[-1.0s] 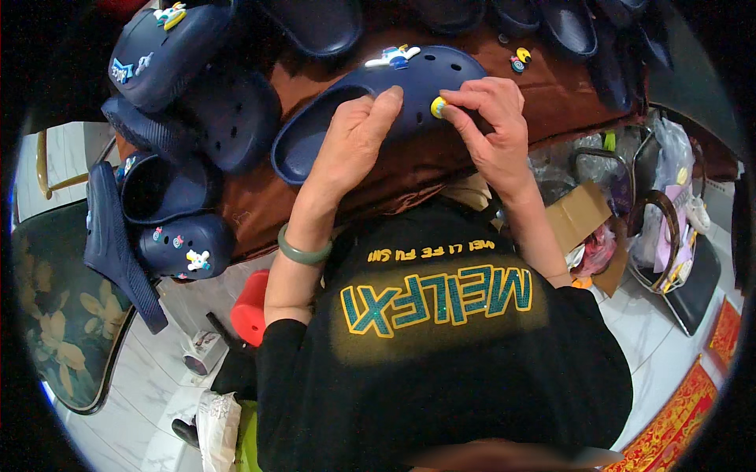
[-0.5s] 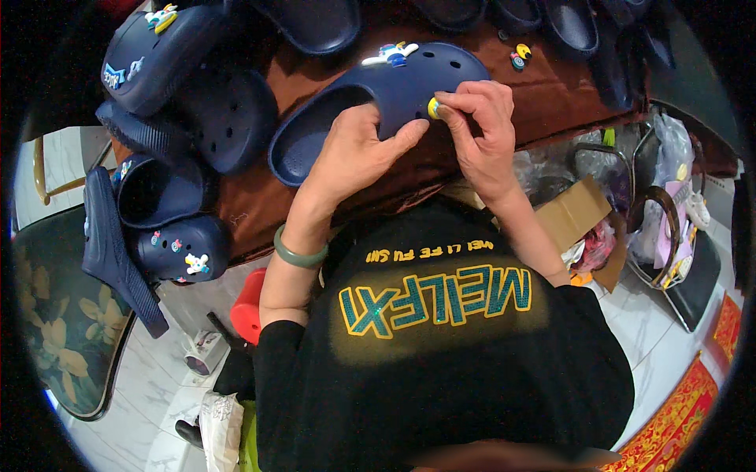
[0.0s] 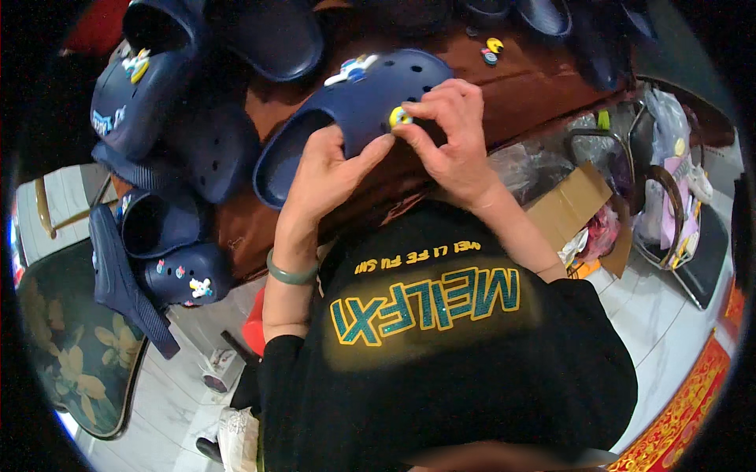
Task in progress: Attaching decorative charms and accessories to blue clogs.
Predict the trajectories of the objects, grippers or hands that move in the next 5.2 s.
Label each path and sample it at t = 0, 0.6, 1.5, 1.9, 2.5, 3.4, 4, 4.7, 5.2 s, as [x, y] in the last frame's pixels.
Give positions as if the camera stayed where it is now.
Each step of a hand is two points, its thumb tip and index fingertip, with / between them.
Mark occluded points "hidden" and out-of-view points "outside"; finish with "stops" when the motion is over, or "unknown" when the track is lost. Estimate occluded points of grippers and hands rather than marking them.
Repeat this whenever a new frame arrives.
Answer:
swirl lollipop charm with pink bow: [489, 57] [485, 55] [426, 90] stops
small round yellow charm: [495, 45] [495, 45] [495, 45] [495, 45] [495, 45] [434, 64] [426, 71] [431, 66] [410, 79]
right hand: [400, 132]/[408, 110] [485, 63]/[487, 52] [440, 128]/[434, 91] [429, 126]/[429, 93] [470, 82]/[466, 67] [437, 68]/[440, 55] [440, 80]/[437, 68] [441, 65]/[438, 52] [443, 79]/[401, 69]

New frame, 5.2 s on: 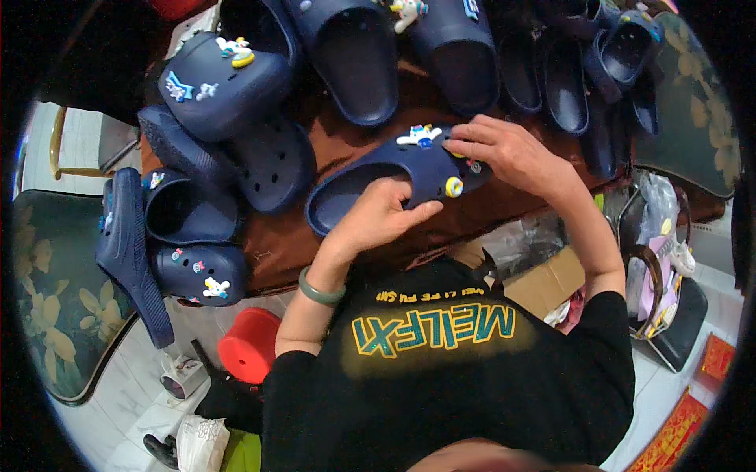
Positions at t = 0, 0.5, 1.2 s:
small round yellow charm: [457, 152] [476, 129] [457, 130]
right hand: [481, 157]/[454, 142] [479, 140]/[476, 123] [456, 137]/[454, 123]

